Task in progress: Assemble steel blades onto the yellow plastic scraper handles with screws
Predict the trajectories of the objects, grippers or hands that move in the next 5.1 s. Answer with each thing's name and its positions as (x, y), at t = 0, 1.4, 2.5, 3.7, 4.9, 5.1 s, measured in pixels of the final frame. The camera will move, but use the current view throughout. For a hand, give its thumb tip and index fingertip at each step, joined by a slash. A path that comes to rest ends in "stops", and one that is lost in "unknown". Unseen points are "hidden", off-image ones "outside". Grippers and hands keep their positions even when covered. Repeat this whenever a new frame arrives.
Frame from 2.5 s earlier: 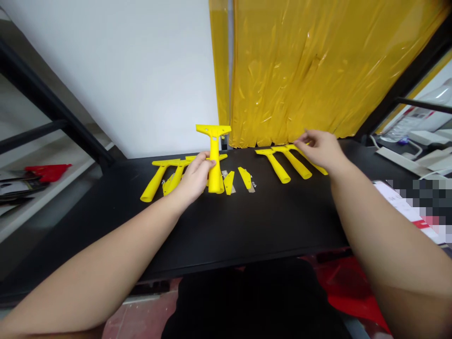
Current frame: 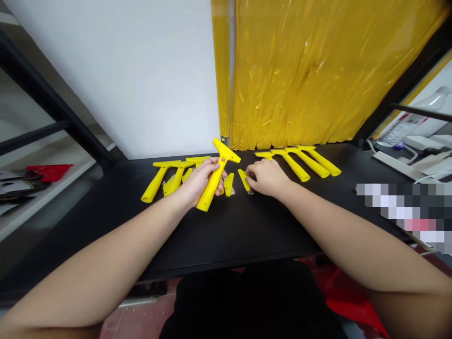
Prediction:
yellow plastic scraper handle: (217, 174) (218, 174) (218, 177) (219, 196) (221, 200) (221, 200)
steel scraper blade: (250, 189) (244, 183) (265, 236) (243, 167) (245, 172) (243, 180)
yellow plastic clamp plate: (244, 179) (242, 175) (249, 196) stops
left hand: (221, 165)/(222, 162) (221, 166)/(221, 163) (222, 167)/(222, 165) (238, 181)/(237, 178) (240, 187)/(238, 185) (239, 185)/(238, 185)
right hand: (248, 176)/(248, 177) (247, 181)/(250, 184) (289, 258)/(267, 249) (246, 177)/(249, 173) (249, 173)/(261, 169) (245, 183)/(252, 177)

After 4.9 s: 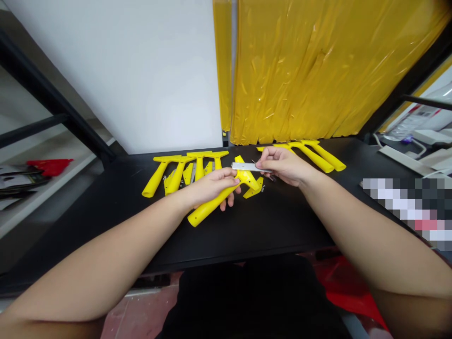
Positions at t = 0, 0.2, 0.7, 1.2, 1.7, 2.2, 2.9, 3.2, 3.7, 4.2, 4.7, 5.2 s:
yellow plastic scraper handle: (222, 195) (222, 195) (222, 195) (223, 196) (229, 187) (234, 184) (233, 182) (227, 176) stops
steel scraper blade: (247, 167) (245, 175) (250, 173) (250, 175) (253, 176) (255, 176) (251, 177) (244, 171) stops
yellow plastic clamp plate: (254, 189) (254, 189) (254, 189) (254, 189) (254, 189) (254, 189) (254, 189) (254, 189) (253, 188) (257, 172) (258, 169) (264, 158)
left hand: (242, 182)/(239, 181) (241, 180)/(239, 180) (243, 181)/(240, 182) (244, 184)/(240, 187) (242, 189)/(244, 172) (238, 192)/(253, 191) (233, 191)/(252, 191) (229, 185)/(245, 185) stops
right hand: (252, 167)/(263, 164) (247, 178)/(254, 172) (246, 178)/(253, 176) (246, 181)/(249, 177) (247, 182)/(254, 178) (248, 184)/(251, 177) (245, 182)/(250, 174) (259, 168)/(260, 167) (257, 189)/(252, 189) (258, 176)/(260, 175) (253, 171)/(256, 170) (258, 158)/(272, 155)

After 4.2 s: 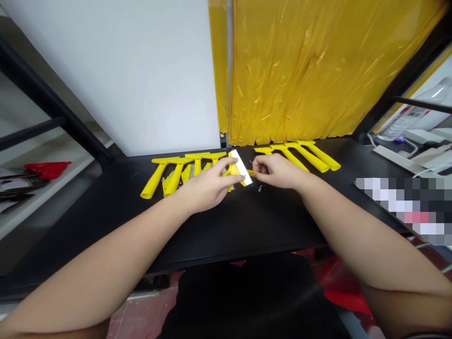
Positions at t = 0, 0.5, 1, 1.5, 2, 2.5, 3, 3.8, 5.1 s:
steel scraper blade: (242, 168) (243, 168) (242, 169) (242, 171) (244, 174) (247, 175) (247, 172) (245, 168) (250, 175)
yellow plastic clamp plate: (253, 172) (253, 169) (258, 159) (248, 169) (248, 173) (247, 176) (246, 172) (244, 168) (242, 172)
right hand: (256, 177)/(258, 176) (250, 171)/(253, 171) (255, 159)/(268, 156) (244, 177)/(250, 165) (243, 178)/(250, 170) (245, 187)/(250, 173) (240, 182)/(248, 161) (240, 172)/(242, 154) (243, 172)/(245, 166)

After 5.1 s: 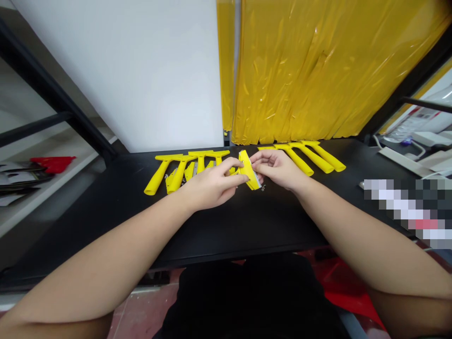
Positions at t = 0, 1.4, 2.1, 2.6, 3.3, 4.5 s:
yellow plastic scraper handle: (232, 174) (235, 177) (236, 176) (234, 169) (220, 182) (236, 170)
steel scraper blade: (254, 173) (255, 173) (256, 174) (254, 163) (239, 148) (255, 164)
yellow plastic clamp plate: (249, 169) (250, 173) (251, 174) (249, 165) (237, 154) (249, 166)
small metal screw: hidden hidden hidden (264, 187) (263, 186) (265, 160)
left hand: (234, 184)/(246, 182) (233, 185)/(245, 183) (235, 184)/(248, 183) (234, 177)/(245, 174) (235, 164)/(226, 158) (237, 179)/(244, 176)
right hand: (247, 171)/(249, 165) (241, 172)/(252, 173) (243, 169)/(252, 172) (253, 159)/(257, 166) (268, 183)/(268, 187) (263, 163)/(267, 162)

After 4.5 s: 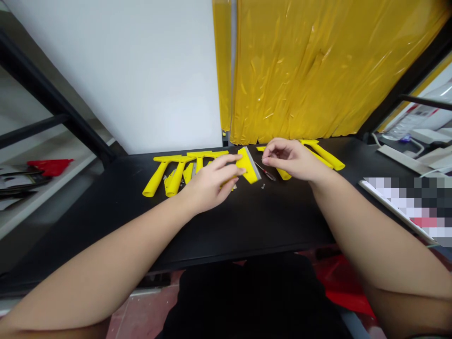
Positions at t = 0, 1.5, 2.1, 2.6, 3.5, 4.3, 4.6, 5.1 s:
yellow plastic scraper handle: (235, 170) (239, 188) (234, 177) (229, 174) (232, 174) (223, 174) (217, 184) (213, 184)
steel scraper blade: (254, 164) (263, 189) (254, 176) (249, 173) (247, 166) (245, 155) (237, 148) (235, 151)
yellow plastic clamp plate: (248, 166) (257, 187) (249, 177) (244, 173) (243, 171) (241, 160) (234, 154) (233, 156)
small metal screw: (264, 160) (255, 175) hidden hidden hidden hidden hidden hidden
small metal screw: (263, 186) (263, 186) (263, 186) (260, 186) (246, 177) (263, 187) (263, 187) (258, 194)
left hand: (235, 179)/(242, 177) (244, 197)/(249, 199) (235, 187)/(246, 190) (230, 183)/(238, 185) (229, 179)/(241, 176) (234, 174)/(237, 167) (235, 167)/(224, 157) (229, 165)/(222, 156)
right hand: (261, 163)/(266, 161) (251, 180)/(254, 167) (258, 169)/(255, 168) (265, 188)/(260, 189) (242, 186)/(251, 173) (268, 184)/(265, 184) (268, 186)/(264, 185) (265, 195)/(258, 198)

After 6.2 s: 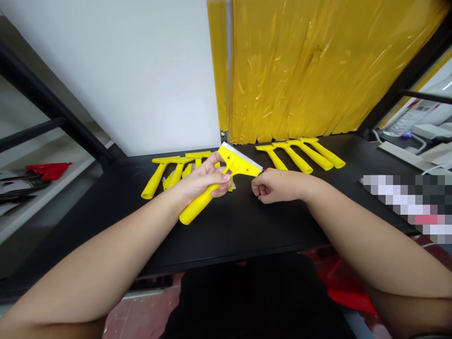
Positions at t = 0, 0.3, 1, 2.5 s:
steel scraper blade: (243, 155) (243, 156) (242, 155) (234, 152)
right hand: (265, 199)/(260, 199) (267, 199)/(262, 201) (259, 170)/(261, 168) (264, 171)/(273, 170)

